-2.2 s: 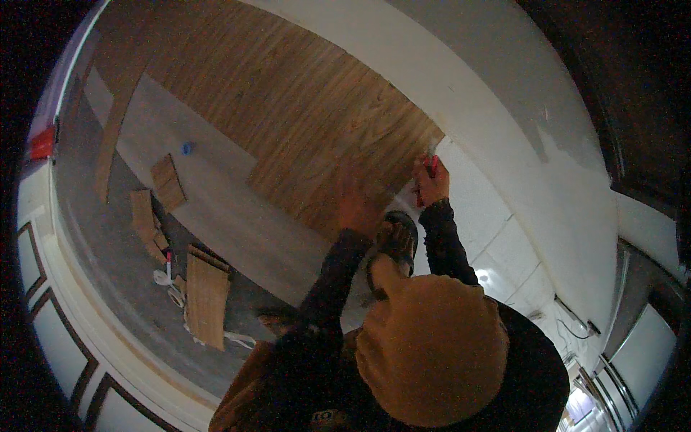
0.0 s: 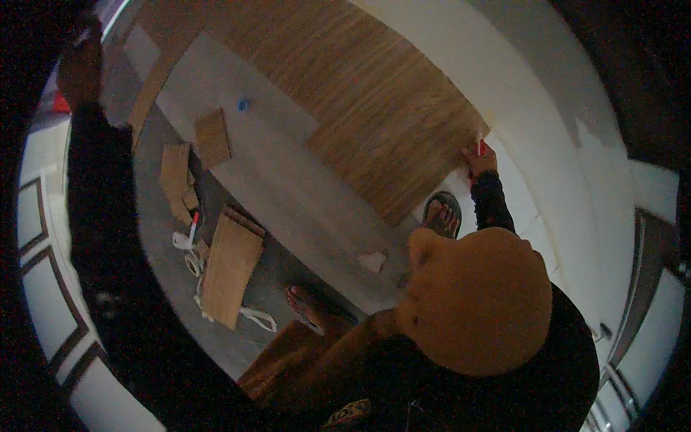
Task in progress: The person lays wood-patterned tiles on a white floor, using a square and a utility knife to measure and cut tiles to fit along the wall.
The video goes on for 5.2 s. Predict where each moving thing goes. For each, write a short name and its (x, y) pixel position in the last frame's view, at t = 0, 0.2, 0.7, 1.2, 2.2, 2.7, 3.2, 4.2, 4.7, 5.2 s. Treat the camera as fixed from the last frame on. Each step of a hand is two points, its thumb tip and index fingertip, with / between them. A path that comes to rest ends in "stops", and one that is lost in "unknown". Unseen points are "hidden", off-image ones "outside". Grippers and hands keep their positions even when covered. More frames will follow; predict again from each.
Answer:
red utility knife: (480, 150) (491, 152) (485, 155) (487, 155) (492, 162) (490, 161) (516, 180) (474, 336) stops
left hand: (104, 34)/(97, 26) (275, 90)/(274, 79) (403, 186)/(385, 170) (390, 184)/(366, 176) (381, 180)/(367, 172) (381, 183)/(361, 175) (406, 129)/(379, 114) (443, 164)/(446, 140) (439, 161)/(434, 115) (448, 169)/(439, 121)
right hand: (463, 148)/(468, 147) (481, 145)/(485, 144) (473, 151)/(478, 145) (474, 146)/(480, 141) (480, 151)/(487, 146) (480, 148)/(484, 144) (504, 173)/(510, 169) (438, 257)/(450, 243) (472, 326)/(484, 331) (469, 319)/(466, 323)

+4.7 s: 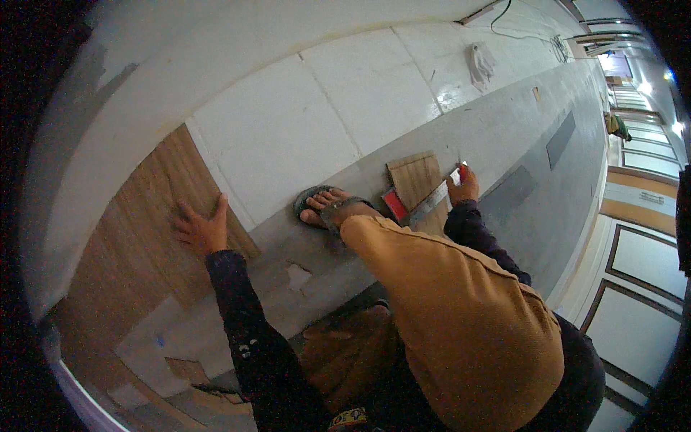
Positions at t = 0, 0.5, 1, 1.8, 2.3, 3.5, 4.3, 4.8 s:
red utility knife: (463, 173) (466, 167) (426, 78) hidden (103, 141) (202, 200) (242, 168) (228, 125)
metal square with red handle: (425, 206) (436, 190) (414, 124) hidden (152, 185) (230, 285) (236, 257) (237, 254)
left hand: (225, 199)/(181, 199) (228, 196)/(180, 203) (223, 205)/(178, 213) unknown
right hand: (443, 176)/(455, 161) (438, 170)/(445, 173) (410, 87)/(412, 89) unknown

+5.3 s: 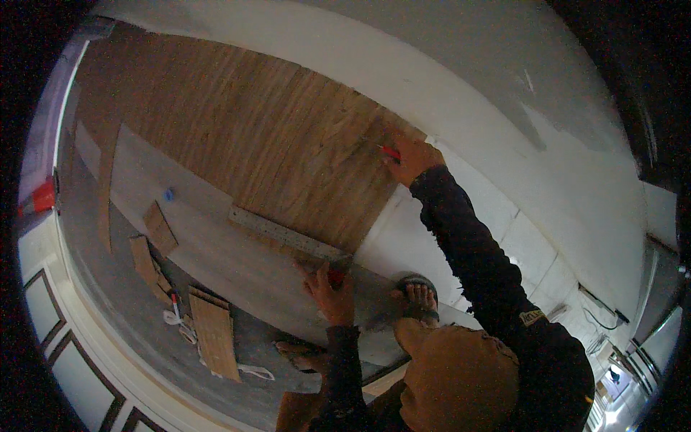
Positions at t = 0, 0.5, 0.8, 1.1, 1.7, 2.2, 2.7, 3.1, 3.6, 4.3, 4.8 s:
red utility knife: (391, 153) (361, 140) (369, 139) (386, 145) (387, 143) (415, 119) (407, 107) (399, 98) (403, 89) (410, 96) (416, 98)
metal square with red handle: (303, 243) (304, 246) (301, 247) (300, 246) (303, 243) (302, 238) (318, 235) (309, 232) (308, 226) stops
left hand: (347, 278)/(328, 264) (350, 280)/(327, 265) (349, 279)/(328, 265) (349, 277)/(328, 266) (343, 274)/(327, 263) (346, 265)/(326, 257) (355, 260)/(332, 257) (354, 257)/(330, 252) (355, 253)/(331, 247) stops
right hand: (383, 156)/(390, 122) (349, 151)/(349, 114) (355, 149)/(357, 113) (373, 149)/(377, 127) (378, 157)/(382, 133) (409, 131)/(401, 108) (410, 123)/(402, 104) (412, 118)/(400, 92) (415, 104)/(404, 82) (430, 112)/(409, 85) (439, 112)/(412, 84)

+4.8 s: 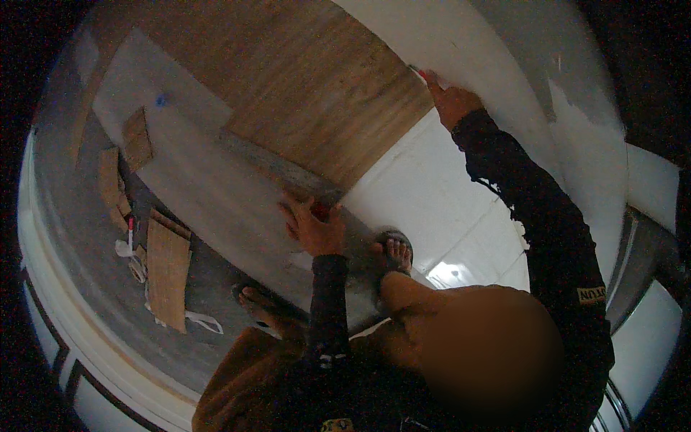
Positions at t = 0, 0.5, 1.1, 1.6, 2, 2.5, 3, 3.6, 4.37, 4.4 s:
red utility knife: (424, 78) (413, 77) (426, 78) (424, 81) (464, 126) (394, 210) (377, 218) (389, 207) (376, 205) (376, 206)
metal square with red handle: (294, 174) (292, 176) (297, 173) (295, 173) (304, 156) (296, 167) (301, 167) (311, 158) (255, 163) (244, 163)
left hand: (336, 210)/(315, 200) (329, 209)/(308, 201) (337, 206)/(317, 197) (341, 204)/(317, 195) (346, 190)/(324, 180) (334, 199)/(311, 189) (344, 192)/(321, 187) (349, 196)/(325, 180) (292, 205)/(270, 196) (285, 206)/(263, 197)
right hand: (441, 95)/(425, 65) (422, 91)/(408, 67) (434, 98)/(419, 67) (432, 96)/(417, 72) (467, 143)/(470, 118) (395, 227)/(397, 204) (376, 234)/(377, 216) (392, 224)/(395, 207) (379, 226)/(377, 214) (377, 225)/(375, 213)

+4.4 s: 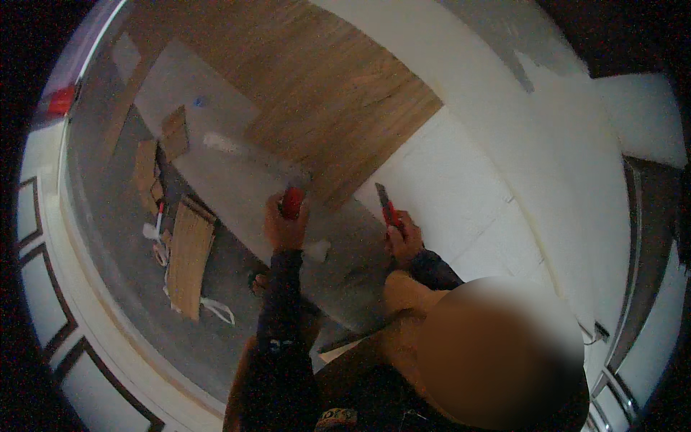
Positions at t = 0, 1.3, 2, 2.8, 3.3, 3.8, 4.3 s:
red utility knife: (390, 212) (409, 187) (410, 182) (408, 179) (385, 119) (411, 105) (398, 115)
metal square with red handle: (269, 162) (347, 172) (348, 169) (322, 168) (255, 184) (249, 187) (249, 187)
wood-patterned tile: (379, 145) (379, 145) (379, 145) (379, 145) (380, 145) (364, 150) (355, 188)
left hand: (303, 204)/(284, 195) (362, 229)/(355, 205) (366, 222)/(354, 203) (351, 225)/(335, 209) (288, 215)/(270, 207) (338, 201)/(318, 203) (321, 244)/(308, 238)
right hand: (390, 230)/(389, 219) (396, 195)/(403, 191) (397, 192)/(404, 190) (396, 185)/(403, 178) (382, 129)/(384, 118) (404, 111)/(413, 96) (395, 119)/(407, 113)

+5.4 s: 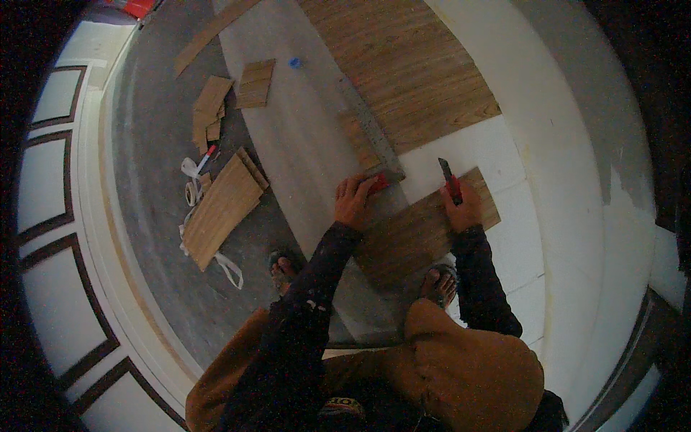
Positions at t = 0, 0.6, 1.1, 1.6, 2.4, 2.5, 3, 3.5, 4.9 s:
red utility knife: (452, 186) (449, 189) (447, 190) (451, 172) (434, 143) (421, 147) (414, 166) (411, 168) (416, 174)
metal square with red handle: (379, 144) (362, 143) (361, 143) (407, 126) (366, 144) (358, 148) stops
left hand: (373, 194)/(375, 178) (365, 193)/(357, 171) (365, 198)/(358, 175) (422, 197)/(408, 170) (392, 185)/(381, 179) (383, 185)/(370, 179) (370, 195)/(351, 171) (368, 193)/(359, 164) (372, 199)/(361, 169)
right hand: (444, 189)/(452, 187) (439, 193)/(446, 188) (435, 193)/(442, 189) (436, 180)/(433, 172) (420, 153)/(427, 140) (410, 158)/(417, 144) (410, 176)/(412, 157) (410, 177)/(413, 162) (414, 183)/(418, 169)

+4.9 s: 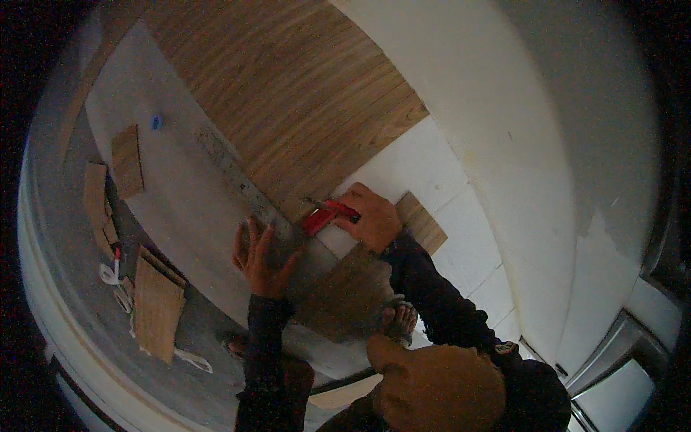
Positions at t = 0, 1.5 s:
red utility knife: (338, 210) (352, 79)
right hand: (339, 222)/(338, 203) (344, 86)/(354, 64)

